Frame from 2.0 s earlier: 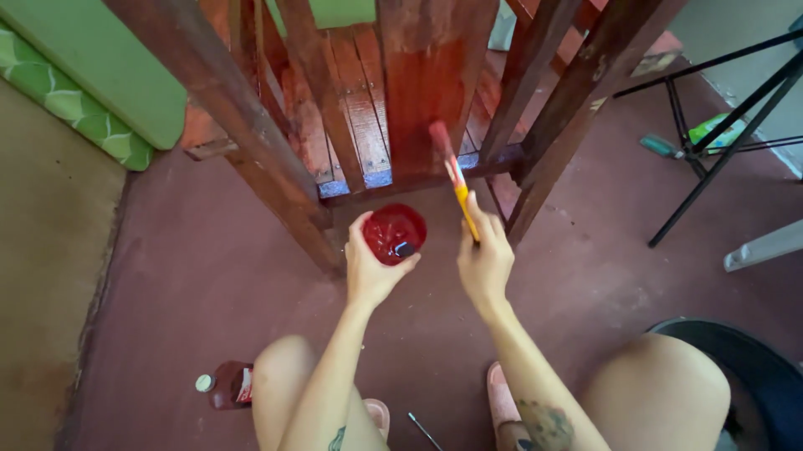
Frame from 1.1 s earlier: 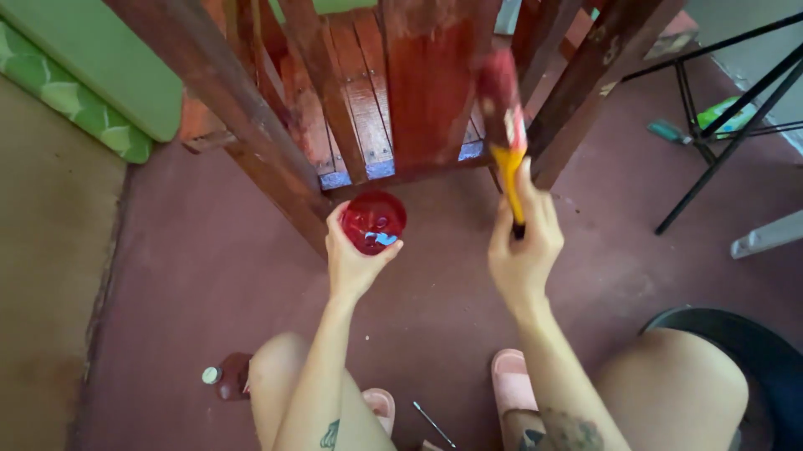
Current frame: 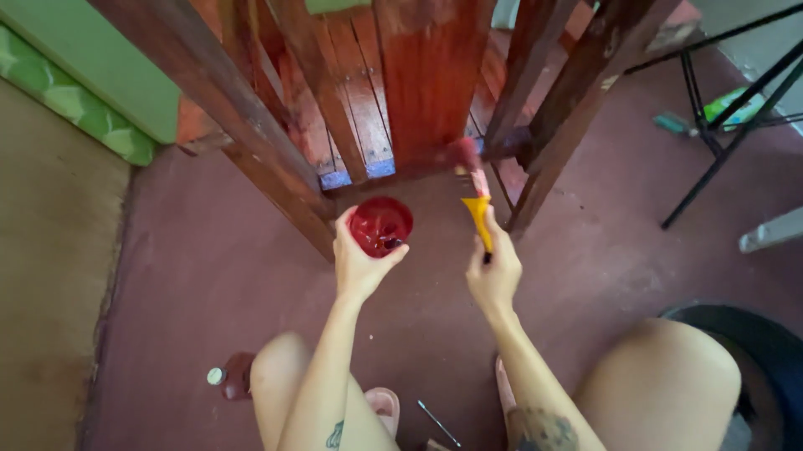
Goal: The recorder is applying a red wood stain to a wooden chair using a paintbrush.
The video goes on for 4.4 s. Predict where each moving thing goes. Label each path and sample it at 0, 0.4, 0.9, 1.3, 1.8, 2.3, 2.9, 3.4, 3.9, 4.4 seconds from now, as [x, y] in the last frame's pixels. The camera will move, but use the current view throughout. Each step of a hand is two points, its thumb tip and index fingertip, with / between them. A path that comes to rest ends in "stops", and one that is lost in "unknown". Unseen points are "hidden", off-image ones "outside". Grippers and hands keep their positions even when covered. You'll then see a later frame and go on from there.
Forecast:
yellow-handled paintbrush: [477, 204] [476, 202] [475, 203] [462, 197] [454, 147] [491, 189] [451, 212] [483, 208] [452, 230] [474, 244]
red plastic stain cup: [380, 225] [381, 229] [385, 229] [386, 228] [382, 229] [380, 229] [378, 225] [366, 225] [358, 228] [397, 233]
left hand: [405, 249]/[354, 208] [404, 250]/[353, 210] [408, 252]/[359, 210] [408, 251]/[360, 210] [406, 252]/[356, 212] [404, 250]/[353, 211] [401, 247]/[350, 208] [391, 248]/[339, 210] [382, 253]/[329, 210] [414, 262]/[372, 206]
right hand: [480, 237]/[489, 209] [477, 238]/[487, 209] [481, 242]/[488, 209] [466, 234]/[474, 202] [460, 193]/[469, 158] [495, 224]/[503, 198] [464, 248]/[463, 218] [491, 244]/[495, 214] [458, 262]/[468, 235] [504, 271]/[503, 249]

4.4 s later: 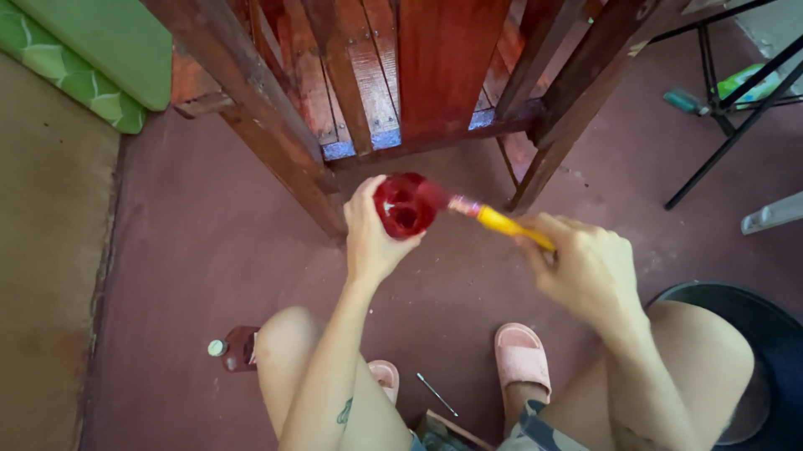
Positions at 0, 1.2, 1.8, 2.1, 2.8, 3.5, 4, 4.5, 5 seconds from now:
yellow-handled paintbrush: [487, 217] [453, 212] [452, 210] [479, 195] [483, 167] [500, 163] [469, 185] [453, 173] [480, 161]
red plastic stain cup: [404, 205] [399, 201] [395, 202] [388, 202] [383, 202] [381, 202] [376, 203] [368, 205] [362, 213]
left hand: [421, 236]/[378, 176] [417, 235]/[378, 175] [414, 235]/[373, 177] [411, 231]/[360, 181] [406, 230]/[354, 181] [403, 231]/[352, 183] [400, 230]/[348, 184] [393, 231]/[341, 187] [386, 239]/[334, 194]
right hand: [518, 245]/[517, 223] [504, 249]/[467, 224] [484, 239]/[466, 215] [500, 217]/[492, 204] [500, 187]/[496, 171] [515, 189]/[516, 171] [491, 201]/[494, 186] [471, 196]/[473, 177] [492, 197]/[497, 173]

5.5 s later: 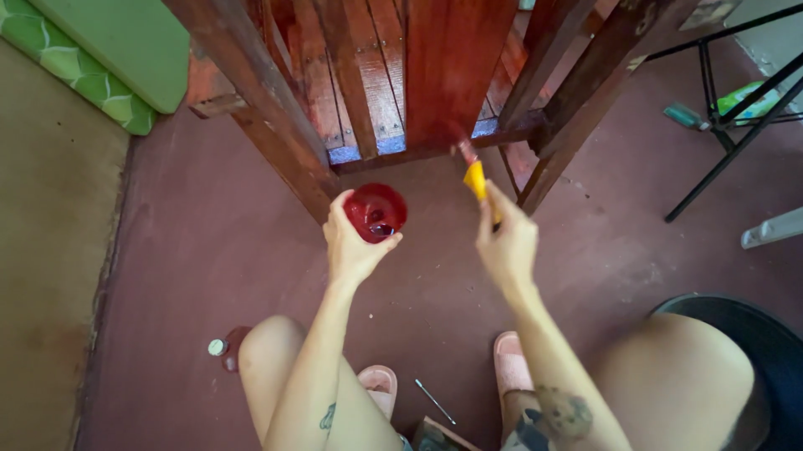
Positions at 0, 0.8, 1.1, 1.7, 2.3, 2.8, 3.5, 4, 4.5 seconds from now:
yellow-handled paintbrush: [474, 175] [485, 153] [457, 188] [452, 180] [465, 173] [440, 184] [465, 188] [488, 186] [498, 182]
red plastic stain cup: [375, 212] [383, 206] [383, 206] [371, 204] [372, 213] [367, 213] [374, 209] [398, 211] [397, 210]
left hand: [400, 240]/[350, 193] [407, 233]/[355, 188] [407, 234]/[356, 191] [396, 228]/[343, 189] [397, 236]/[344, 193] [392, 238]/[339, 196] [398, 238]/[346, 191] [418, 241]/[372, 193] [418, 238]/[370, 192]
right hand: [482, 204]/[486, 184] [491, 192]/[497, 169] [470, 216]/[475, 197] [465, 213]/[468, 195] [476, 200]/[482, 182] [450, 212]/[455, 196] [474, 220]/[478, 201] [493, 217]/[500, 200] [505, 209]/[511, 196]

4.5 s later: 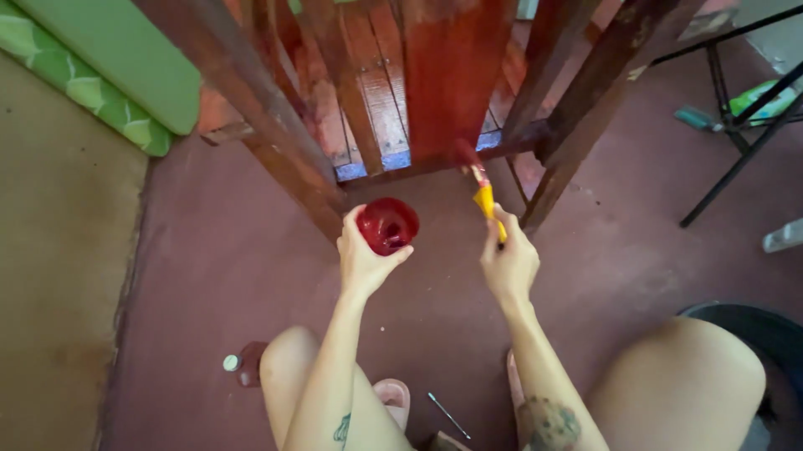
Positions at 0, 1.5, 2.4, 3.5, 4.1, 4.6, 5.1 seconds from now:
yellow-handled paintbrush: [484, 195] [438, 226] [514, 257] [459, 209] [484, 206] [438, 256] [425, 268]
red plastic stain cup: [388, 225] [376, 247] [409, 308] [287, 279] [290, 282] [299, 278] [344, 271]
wooden chair: [423, 90] [423, 90] [423, 90] [427, 132] [434, 133] [325, 171] [325, 171]
left hand: [408, 252]/[361, 208] [395, 276]/[349, 225] [412, 345]/[400, 284] [311, 298]/[262, 267] [317, 301]/[264, 265] [325, 304]/[274, 262] [361, 300]/[323, 253]
right hand: [492, 221]/[497, 209] [466, 254]/[467, 229] [460, 253]/[453, 272] [438, 180]/[429, 177] [455, 183]/[445, 178] [414, 244]/[399, 247] [414, 274]/[423, 288]

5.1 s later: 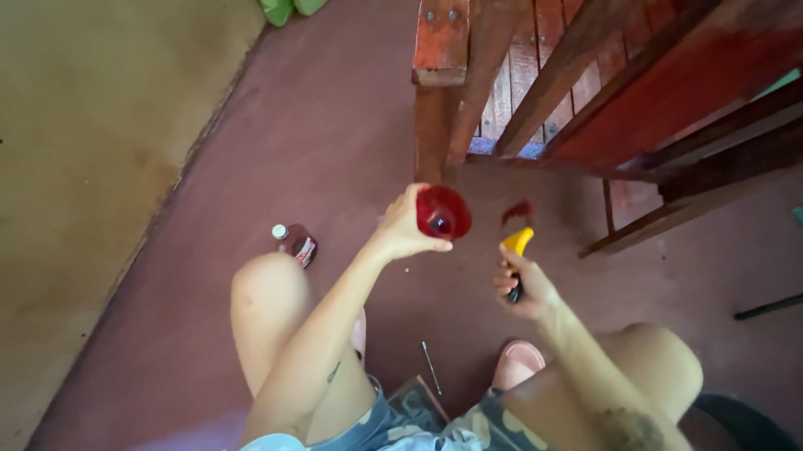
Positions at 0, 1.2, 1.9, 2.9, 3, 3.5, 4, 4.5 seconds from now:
yellow-handled paintbrush: [517, 244] [483, 244] [459, 180] [472, 167] [468, 154] [442, 259] [509, 239] [498, 271]
red plastic stain cup: [442, 213] [448, 250] [390, 249] [343, 215] [346, 214] [346, 214] [351, 216] [377, 224]
left hand: [447, 249]/[427, 187] [458, 276]/[432, 227] [405, 274]/[374, 235] [365, 236]/[319, 200] [367, 237]/[321, 202] [367, 234]/[322, 201] [371, 237]/[327, 201] [393, 249]/[357, 210]
right hand: [504, 246]/[506, 262] [489, 284]/[498, 253] [454, 215]/[467, 175] [467, 209]/[484, 170] [456, 189]/[476, 151] [446, 276]/[446, 258] [510, 260]/[524, 229] [493, 282]/[495, 281]

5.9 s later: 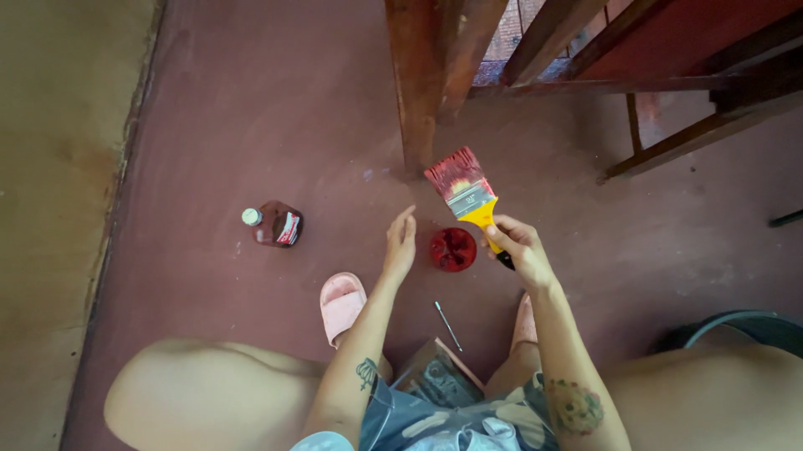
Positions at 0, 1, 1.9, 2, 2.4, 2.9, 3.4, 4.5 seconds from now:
yellow-handled paintbrush: [474, 210] [509, 198] [516, 207] [530, 202] [589, 162] [588, 113] [578, 120] [583, 111]
wooden chair: [577, 50] [577, 50] [577, 50] [577, 50] [577, 50] outside outside outside
left hand: [412, 218]/[410, 205] [295, 181]/[308, 174] [431, 193]/[417, 179] [436, 187]/[423, 175] [475, 151]/[461, 134] [392, 107]/[395, 130] [390, 91]/[403, 126] [397, 64]/[416, 90]
right hand: [489, 226]/[479, 226] [517, 216]/[505, 220] [501, 223]/[498, 228] [506, 211]/[506, 222] [584, 128]/[558, 129] [569, 70]/[545, 80] [585, 76]/[560, 72] [589, 65]/[567, 60]

